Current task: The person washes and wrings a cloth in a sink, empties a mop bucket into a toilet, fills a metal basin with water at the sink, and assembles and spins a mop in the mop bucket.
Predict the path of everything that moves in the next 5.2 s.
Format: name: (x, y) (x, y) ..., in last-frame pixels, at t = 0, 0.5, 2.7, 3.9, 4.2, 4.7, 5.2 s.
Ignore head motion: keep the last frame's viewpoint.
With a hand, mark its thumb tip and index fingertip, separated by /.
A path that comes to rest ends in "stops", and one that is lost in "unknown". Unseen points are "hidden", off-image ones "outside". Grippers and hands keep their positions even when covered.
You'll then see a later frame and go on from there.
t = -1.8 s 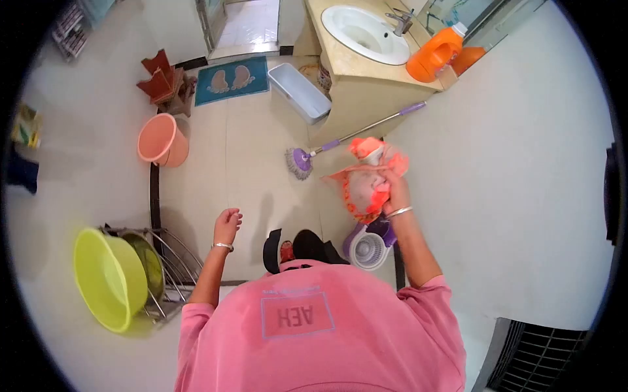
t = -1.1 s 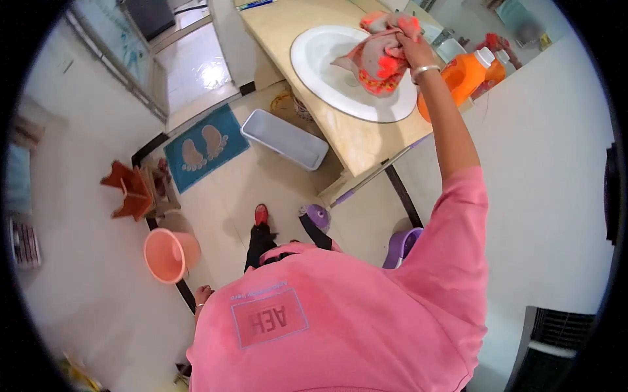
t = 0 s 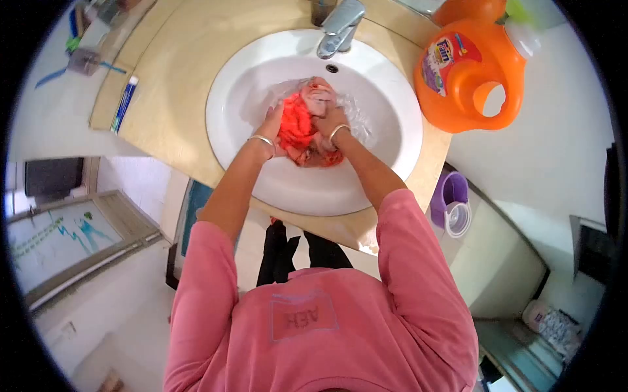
orange and grey cloth: (305, 122) (296, 92) (310, 76) (316, 93) (304, 117) (308, 98) (306, 109)
left hand: (280, 99)/(288, 112) (282, 71)/(308, 79) outside (314, 90)/(313, 85) (291, 121)/(298, 86) (303, 98)/(306, 85) (294, 117)/(296, 90)
right hand: (316, 118)/(327, 102) (265, 96)/(267, 86) (367, 42)/(372, 46) (326, 87)/(328, 91) (326, 108)/(332, 93) (315, 86)/(320, 82) (319, 99)/(322, 95)

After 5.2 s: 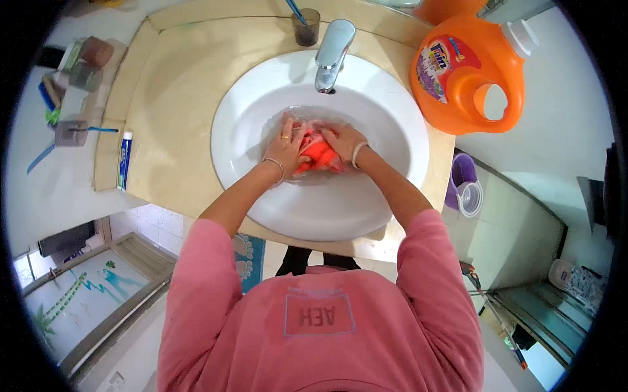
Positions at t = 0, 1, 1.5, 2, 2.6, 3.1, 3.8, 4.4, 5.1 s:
orange and grey cloth: (314, 147) (309, 138) (304, 129) (298, 160) (305, 197) (312, 189) (330, 186) (319, 173) (279, 186)

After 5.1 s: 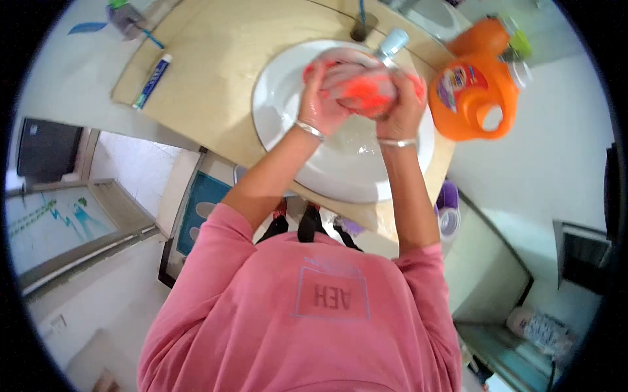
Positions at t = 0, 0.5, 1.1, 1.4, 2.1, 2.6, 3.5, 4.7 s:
orange and grey cloth: (361, 86) (389, 113) (359, 119) (355, 122) (285, 100) (271, 123) (226, 141) (225, 146)
left hand: (314, 63)/(349, 61) (395, 124)/(405, 95) (382, 179)/(387, 167) (368, 174)/(374, 162) (269, 66)/(267, 60) (245, 98)/(256, 93) (187, 120)/(205, 106) (185, 124)/(199, 109)
right hand: (399, 73)/(402, 71) (398, 91)/(381, 81) (355, 106)/(352, 111) (353, 126)/(345, 118) (356, 124)/(350, 112) (349, 130)/(347, 120) (299, 95)/(300, 91) (279, 114)/(286, 99)

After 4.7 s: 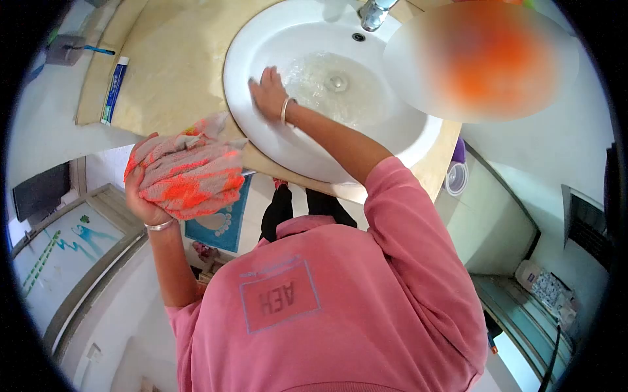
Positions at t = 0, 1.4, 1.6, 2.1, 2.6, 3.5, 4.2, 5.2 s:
orange and grey cloth: (188, 173) (187, 173) (188, 171) (190, 177) (195, 182) (194, 184) (209, 177) (211, 179)
metal drain stopper: (338, 82) (340, 85) (361, 119) (365, 119) (372, 120) (364, 106) (336, 77) (334, 79)
left hand: (135, 169)/(149, 138) (133, 166)/(152, 134) (133, 169)/(149, 142) (132, 178)/(143, 158) (138, 184)/(148, 164) (138, 186)/(153, 163) (155, 172)/(170, 147) (154, 172)/(174, 145)
right hand: (255, 97)/(261, 77) (346, 93)/(350, 91) (366, 124)/(371, 119) (373, 134)/(380, 123) (379, 136)/(385, 124) (369, 111)/(372, 105) (338, 81)/(341, 74) (340, 95)/(335, 79)

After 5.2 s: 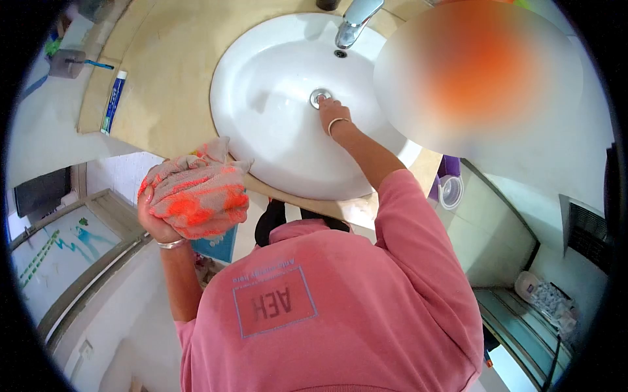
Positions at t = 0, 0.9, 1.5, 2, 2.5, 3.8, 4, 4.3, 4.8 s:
orange and grey cloth: (198, 194) (189, 196) (190, 200) (192, 192) (198, 172) (326, 109) stops
left hand: (147, 188)/(164, 164) (134, 209)/(146, 184) (139, 203)/(153, 179) (141, 191)/(156, 170) (146, 169)/(159, 148) (191, 214)/(192, 207) (207, 238)/(209, 236) (217, 250)/(220, 253) (207, 210)/(208, 213)
right hand: (325, 113)/(322, 97) (396, 9)/(385, 11) (341, 43)/(326, 45) (330, 46)/(317, 52) (372, 88)/(366, 87) (500, 131)/(512, 128) (478, 143)/(500, 140) (449, 159)/(458, 151) (415, 234)/(422, 230)

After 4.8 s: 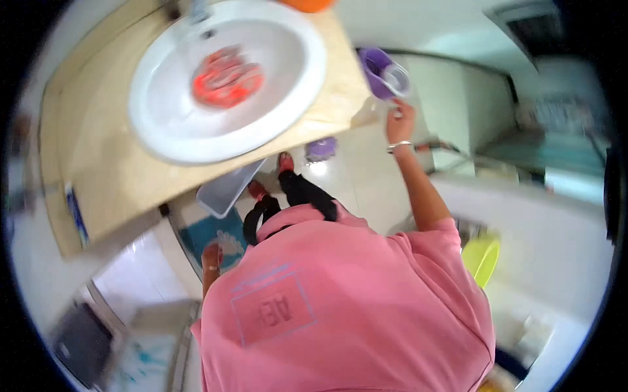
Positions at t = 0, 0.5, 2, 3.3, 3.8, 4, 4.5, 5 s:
lime green plastic basin: (480, 261) (480, 261) (484, 259) (438, 218) (440, 229) (436, 229) (437, 228) (441, 223)
left hand: (214, 244)/(217, 245) (242, 196)/(241, 199) (419, 219)/(415, 218) (392, 182)/(386, 184) (422, 206)/(417, 206) (422, 207)/(417, 207) (419, 210)/(415, 211) (399, 207)/(395, 207)
right hand: (389, 111)/(392, 102) (391, 210)/(389, 210) (477, 271)/(473, 268) (430, 231)/(425, 228) (430, 233)/(428, 231) (425, 233)/(424, 232) (427, 234)/(425, 232) (429, 229)/(428, 228)

